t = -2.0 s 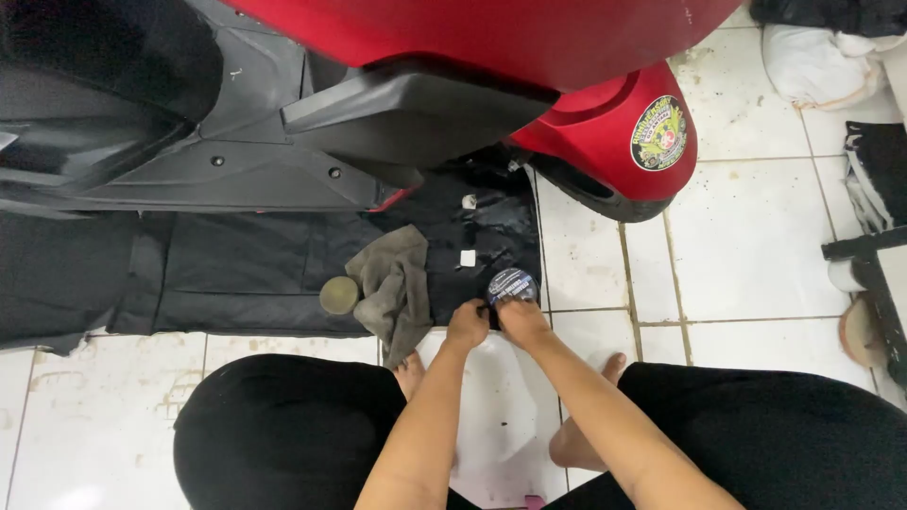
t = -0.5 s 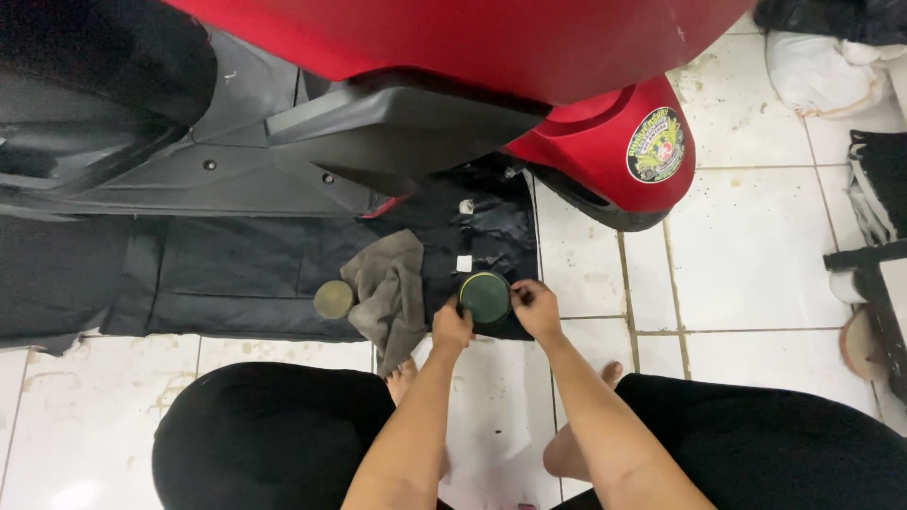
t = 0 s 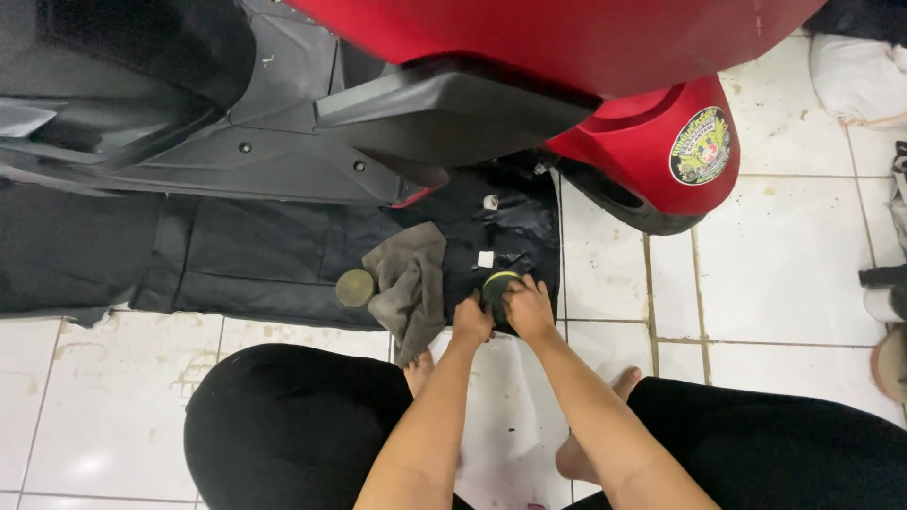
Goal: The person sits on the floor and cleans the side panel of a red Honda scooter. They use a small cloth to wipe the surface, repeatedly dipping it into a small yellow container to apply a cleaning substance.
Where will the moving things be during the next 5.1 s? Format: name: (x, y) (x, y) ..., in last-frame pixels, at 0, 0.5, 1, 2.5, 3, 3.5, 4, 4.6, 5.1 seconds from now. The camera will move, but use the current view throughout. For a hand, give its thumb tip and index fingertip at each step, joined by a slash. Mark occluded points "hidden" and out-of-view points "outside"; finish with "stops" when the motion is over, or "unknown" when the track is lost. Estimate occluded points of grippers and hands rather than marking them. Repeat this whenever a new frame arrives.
gray-green round sponge pad: (497, 292) (501, 295) (521, 288) (729, 164) (659, 147) (645, 149) (643, 133) (634, 155) (668, 140)
left hand: (492, 307)/(481, 295) (493, 308)/(490, 302) (511, 269)/(505, 267) (598, 188)/(631, 122) (592, 196)/(610, 111) (561, 204)/(563, 201) (554, 229)/(552, 212) (540, 231)/(545, 206) (550, 227)/(559, 181)
right hand: (505, 303)/(504, 301) (505, 308)/(503, 305) (529, 280)/(524, 278) (708, 171)/(725, 141) (641, 151)/(646, 133) (634, 157)/(634, 136) (633, 138)/(633, 127) (625, 163)/(615, 152) (664, 146)/(658, 134)

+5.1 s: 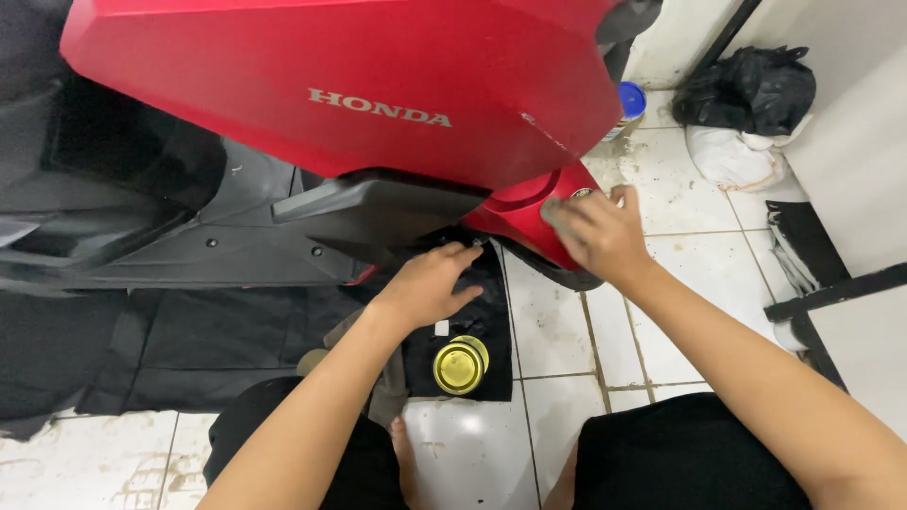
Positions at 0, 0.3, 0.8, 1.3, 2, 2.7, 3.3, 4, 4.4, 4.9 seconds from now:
gray-green round sponge pad: (557, 215) (570, 209) (590, 183) (604, 162) (585, 200) (567, 206) (569, 204) (587, 195) (588, 191) (558, 219)
round tin lid with gold interior: (456, 367) (456, 367) (456, 367) (456, 367) (456, 367) (457, 370) (453, 368) (422, 350) (422, 345) (424, 353)
left hand: (475, 290)/(480, 252) (508, 280)/(520, 220) (510, 287)/(518, 221) (504, 297)/(516, 224) (436, 362)/(422, 366) (440, 353)/(436, 353) (436, 377)/(425, 372) (410, 370)/(406, 376) (433, 354)/(430, 386) (461, 376)/(458, 381)
right hand: (555, 220)/(549, 211) (559, 210)/(556, 200) (575, 180)/(575, 170) (583, 158)/(582, 150) (572, 200)/(569, 187) (554, 208)/(549, 195) (559, 204)/(553, 194) (576, 195)/(573, 183) (576, 188)/(573, 177) (544, 222)/(538, 214)

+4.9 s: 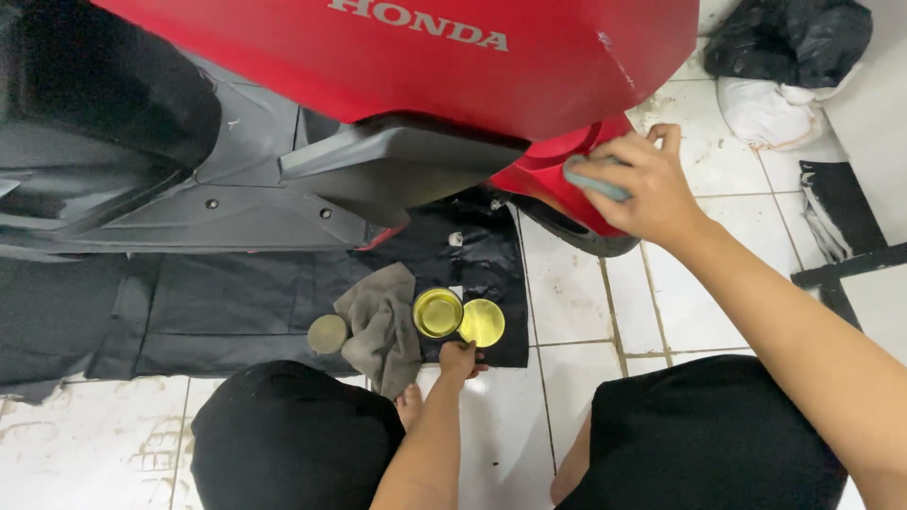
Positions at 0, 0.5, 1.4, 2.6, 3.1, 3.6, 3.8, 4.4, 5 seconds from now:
gray-green round sponge pad: (594, 178) (597, 176) (574, 191) hidden (546, 190) (585, 196) (630, 159) (636, 151) (619, 129)
left hand: (473, 343)/(470, 348) (473, 329)/(478, 345) (498, 328)/(500, 342) (500, 317)/(478, 274) (508, 309)/(484, 269) (542, 311)/(518, 268) (519, 308)/(496, 268) (515, 318)/(492, 273) (521, 323)/(502, 278)
right hand: (578, 181)/(572, 172) (583, 175)/(576, 168) (566, 200)/(559, 189) (494, 169)/(488, 175) (549, 192)/(542, 188) (577, 206)/(571, 194) (607, 165)/(608, 153) (623, 153)/(623, 139) (599, 126)/(599, 113)

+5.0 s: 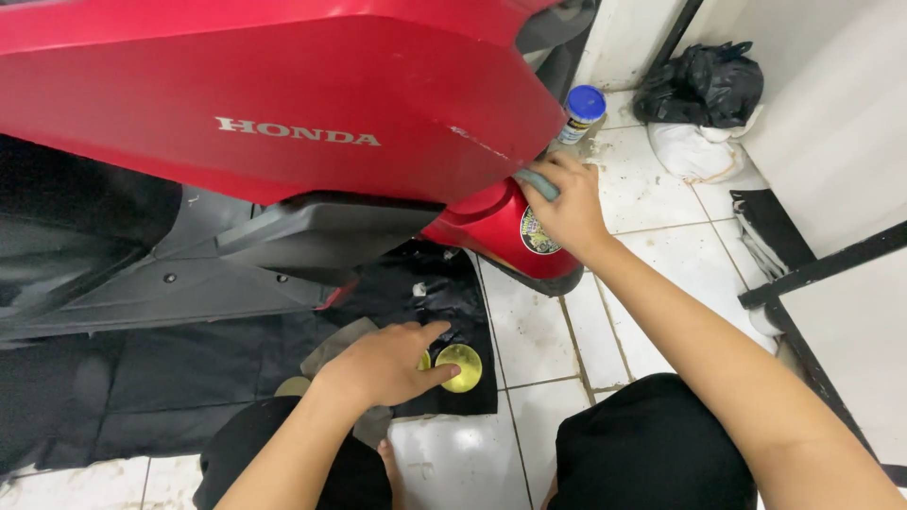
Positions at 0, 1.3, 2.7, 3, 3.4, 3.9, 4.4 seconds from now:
gray-green round sponge pad: (537, 183) (572, 229) (580, 219) (594, 247) (584, 246) (555, 272) (561, 255)
right hand: (520, 181)/(518, 170) (560, 227)/(554, 213) (576, 209)/(570, 195) (586, 243)/(582, 231) (574, 244)/(572, 233) (552, 283)/(552, 278) (555, 264)/(560, 260)

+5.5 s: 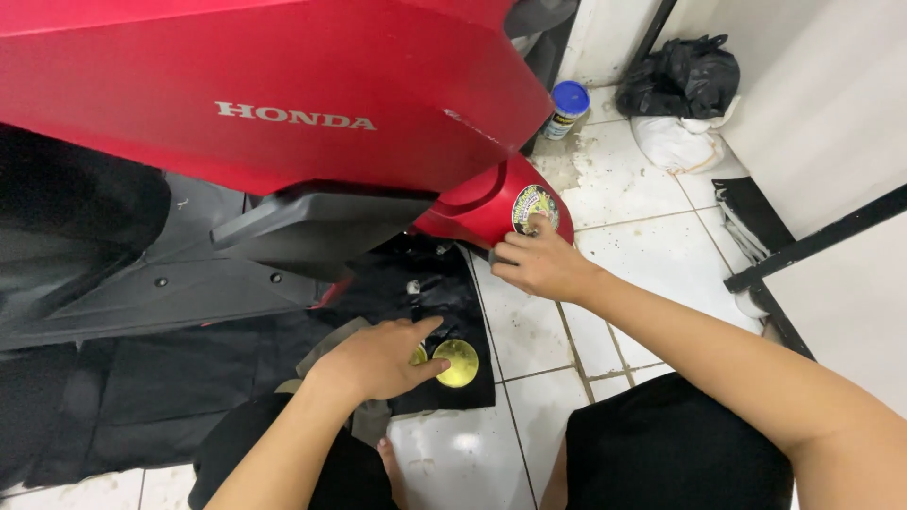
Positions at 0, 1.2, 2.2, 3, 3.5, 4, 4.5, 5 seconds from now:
gray-green round sponge pad: (497, 256) (525, 191) (509, 204) (496, 204) (501, 233) (487, 245) (511, 261) (554, 267)
left hand: (447, 361)/(438, 321) (443, 357)/(434, 315) (429, 355)/(421, 315) (432, 355)/(423, 315) (427, 356)/(417, 312) (430, 350)/(417, 302) (428, 360)/(421, 309) (429, 361)/(419, 313)
right hand: (493, 266)/(501, 267) (514, 192)/(514, 179) (500, 208)/(497, 199) (485, 211)/(484, 203) (501, 248)/(492, 240) (490, 251)/(486, 251) (513, 266)/(513, 267) (547, 278)/(554, 278)

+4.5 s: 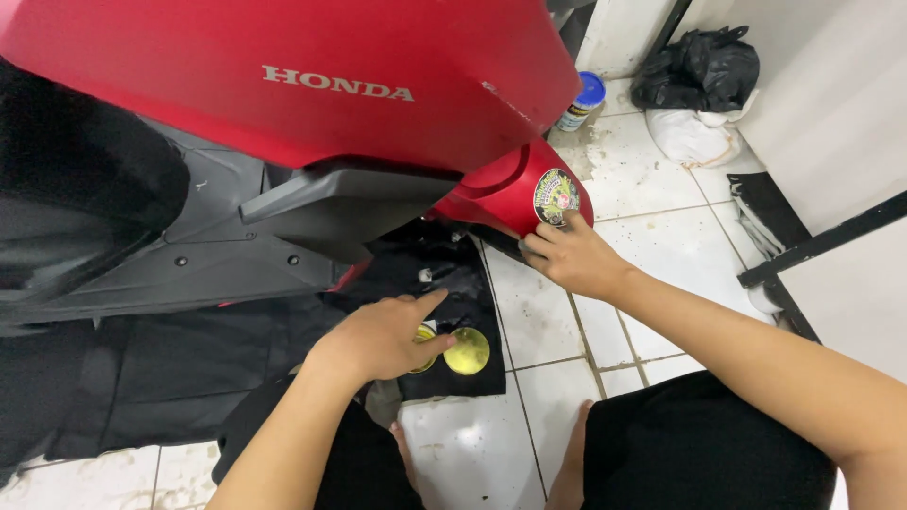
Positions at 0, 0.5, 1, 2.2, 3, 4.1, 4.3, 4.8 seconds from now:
gray-green round sponge pad: (529, 249) (571, 256) (572, 169) (581, 184) (589, 186) (555, 170) (560, 155) (556, 146)
left hand: (450, 342)/(441, 293) (452, 342)/(439, 297) (458, 342)/(448, 300) (481, 335)/(468, 296) (462, 337)/(453, 296) stops
right hand: (531, 254)/(531, 255) (564, 267)/(571, 267) (562, 170)/(559, 150) (577, 183)/(569, 175) (581, 173)/(581, 162) (537, 167)/(534, 158) (546, 148)/(544, 143) (539, 139)/(541, 131)

